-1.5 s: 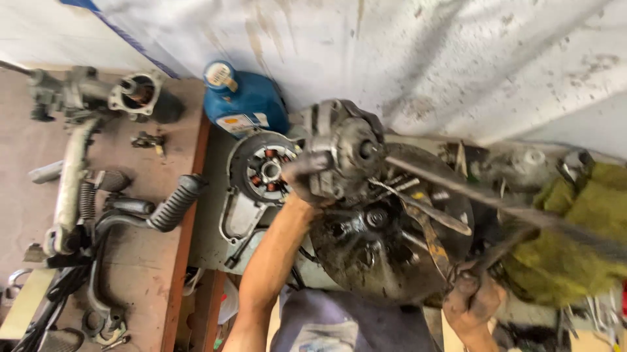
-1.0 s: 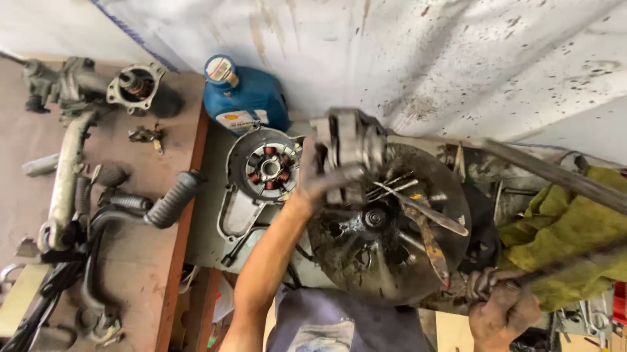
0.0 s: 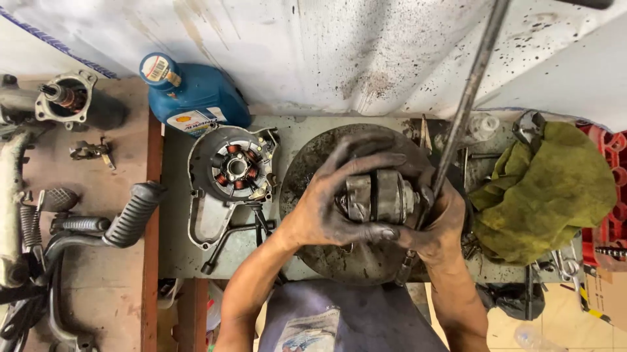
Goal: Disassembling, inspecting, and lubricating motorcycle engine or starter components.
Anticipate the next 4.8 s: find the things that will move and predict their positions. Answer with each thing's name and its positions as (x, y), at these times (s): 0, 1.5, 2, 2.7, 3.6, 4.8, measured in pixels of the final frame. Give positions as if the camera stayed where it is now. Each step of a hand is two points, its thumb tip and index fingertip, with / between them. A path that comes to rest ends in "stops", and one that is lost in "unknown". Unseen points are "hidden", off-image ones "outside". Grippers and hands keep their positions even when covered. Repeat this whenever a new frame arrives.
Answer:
gray metal pump housing with gear: (394, 197) (419, 224) (462, 237) (541, 256) (455, 238) (390, 248)
silver pump cover plate: (357, 198) (327, 200) (345, 205) (340, 178) (248, 157) (239, 167)
T-handle socket wrench: (460, 132) (518, 180) (550, 246) (560, 295) (476, 269) (530, 210)
left hand: (393, 237)/(393, 163) (292, 206)/(347, 172) (325, 219)/(372, 184) (358, 162)/(330, 131) (219, 124)/(217, 116) (369, 287)/(388, 191)
right hand: (395, 232)/(411, 181) (448, 252)/(450, 212) (493, 303)/(501, 247) outside/(448, 315) (387, 275)/(383, 207) (439, 260)/(419, 225)

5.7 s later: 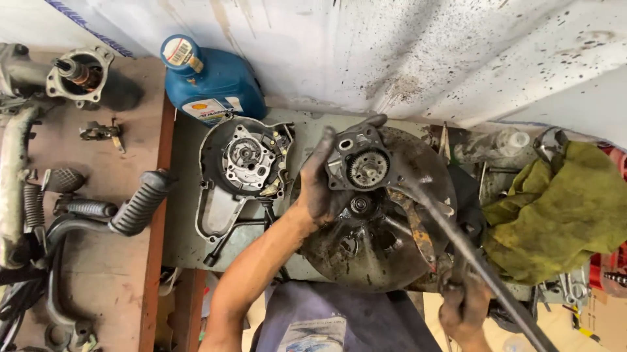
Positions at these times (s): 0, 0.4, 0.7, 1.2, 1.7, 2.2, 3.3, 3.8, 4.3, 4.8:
gray metal pump housing with gear: (362, 164) (364, 147) (360, 143) (356, 138) (355, 137) (350, 134) (353, 130) (356, 131) (348, 151) (346, 145)
T-handle socket wrench: (458, 262) (450, 262) (449, 265) (456, 249) (539, 308) (477, 272) (457, 246) (457, 249) (503, 245) (473, 269)
left hand: (321, 124)/(375, 115) (341, 111)/(379, 108) (328, 101)/(383, 104) (327, 107)/(360, 107) (323, 100)/(366, 96) (312, 103)/(336, 94) (324, 101)/(353, 94) (322, 93)/(363, 83) (287, 116)/(366, 106) (303, 114)/(355, 100)
right hand: (454, 289)/(460, 273) (449, 278)/(444, 265) (448, 280)/(450, 259) (455, 276)/(460, 251) (456, 276)/(465, 270) (445, 272)/(456, 263) (450, 268)/(461, 249) (455, 271)/(450, 292) (492, 272)/(481, 254) (451, 272)/(457, 258)

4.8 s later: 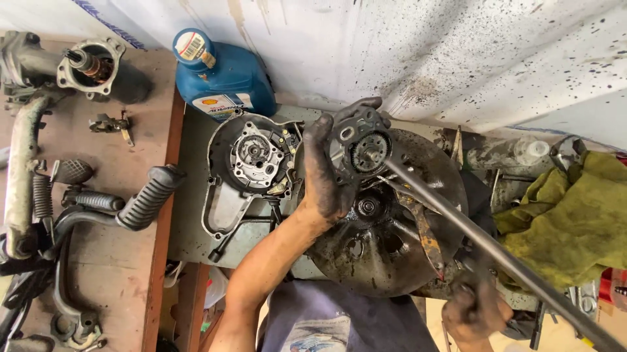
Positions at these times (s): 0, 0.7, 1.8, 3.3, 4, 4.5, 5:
gray metal pump housing with gear: (362, 147) (361, 165) (378, 205) (392, 205) (383, 199) (393, 211) (408, 247)
T-handle socket wrench: (484, 279) (565, 287) (526, 238) (524, 225) stops
left hand: (320, 113)/(373, 100) (307, 128)/(379, 122) (331, 168)/(394, 169) (392, 245)/(382, 157) (371, 237)/(379, 171) (390, 249)/(393, 178) (394, 290)/(415, 200)
right hand: (460, 280)/(467, 266) (561, 303)/(547, 288) (520, 244)/(520, 245) (424, 220)/(427, 185) (409, 219)/(424, 205) (420, 227)/(438, 206) (447, 245)/(421, 215)

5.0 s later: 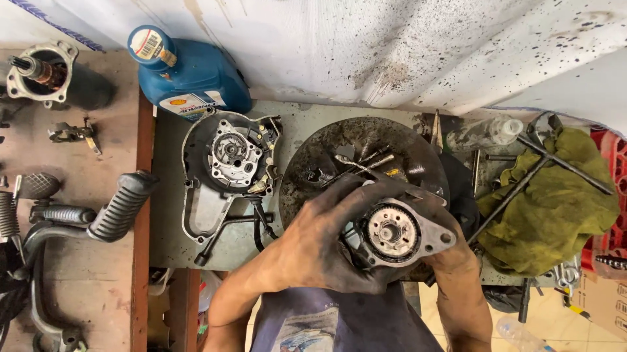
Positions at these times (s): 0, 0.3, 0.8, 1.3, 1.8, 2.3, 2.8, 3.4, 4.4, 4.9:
gray metal pump housing with gear: (394, 233) (380, 219) (383, 224) (382, 218) (382, 214) (386, 211) (387, 212) (387, 212) (383, 215) (356, 216)
left hand: (380, 278)/(393, 185) (368, 262)/(381, 179) (375, 265)/(381, 181) (367, 261)/(377, 178) (369, 256)/(377, 173) (369, 260)/(375, 172) (372, 261)/(384, 173) (376, 259)/(385, 174) (337, 193)/(357, 177) (346, 252)/(332, 182)
right hand: (434, 228)/(406, 200) (436, 246)/(403, 200) (392, 232)/(395, 202) (431, 206)/(409, 195) (422, 233)/(431, 220) (435, 196)/(418, 172) (420, 207)/(409, 190) (418, 205)/(406, 192) (404, 210)/(393, 198) (368, 230)/(360, 215)

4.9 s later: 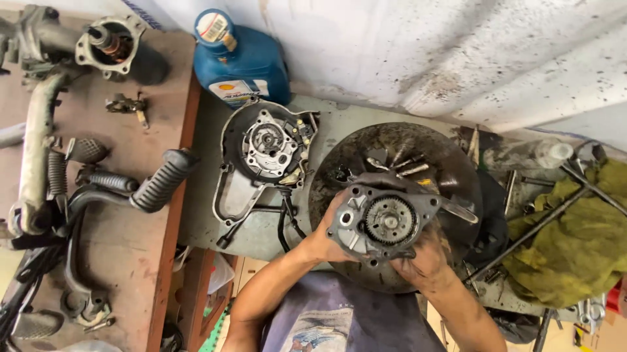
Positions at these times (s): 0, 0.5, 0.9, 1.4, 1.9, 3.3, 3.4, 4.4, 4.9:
gray metal pump housing with gear: (382, 220) (281, 211) (296, 185) (330, 175) (369, 198) (356, 214) (357, 214) (349, 208) (349, 208)
left hand: (369, 255)/(363, 183) (301, 231)/(273, 176) (296, 213)/(262, 163) (314, 199)/(296, 135) (332, 223)/(326, 158) (323, 218)/(334, 194) (323, 218)/(334, 194) (225, 65)/(158, 44) (224, 55)/(173, 30)
right hand: (391, 236)/(386, 220) (335, 149)/(341, 111) (289, 238)/(270, 146) (320, 220)/(300, 137) (359, 229)/(361, 159) (360, 240)/(359, 183) (359, 241)/(359, 182) (271, 114)/(280, 54) (250, 84)/(260, 35)

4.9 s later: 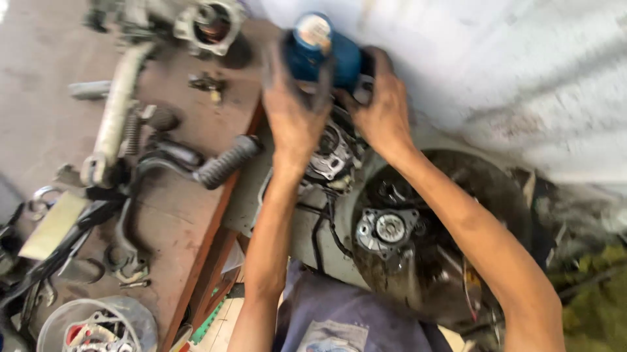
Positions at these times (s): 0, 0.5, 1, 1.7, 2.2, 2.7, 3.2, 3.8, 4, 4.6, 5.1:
blue oil bottle: (328, 63) (327, 65) (330, 70) (450, 144) (535, 251) (524, 257) (516, 257) (523, 249) (517, 252) (518, 250) (591, 280)
blue bottle cap with barcode sticker: (313, 31) (312, 29) (317, 35) (506, 104) (572, 236) outside outside outside outside (561, 196) (603, 297)
left hand: (329, 60)/(291, 27) (334, 53)/(289, 16) (338, 50)/(302, 11) (472, 157)/(492, 50) (592, 284)/outside (592, 277)/outside (559, 264)/outside (558, 249)/outside (575, 250)/(620, 203) (566, 165)/(522, 176) (529, 299)/(559, 259)
right hand: (335, 90)/(361, 46) (336, 97)/(369, 42) (332, 99)/(364, 48) (446, 180)/(522, 109) (505, 280)/(591, 246) (515, 281)/(608, 265) (505, 282)/(585, 256) (507, 270)/(591, 250) (504, 275)/(582, 252) (513, 282)/(590, 263) (592, 339)/outside

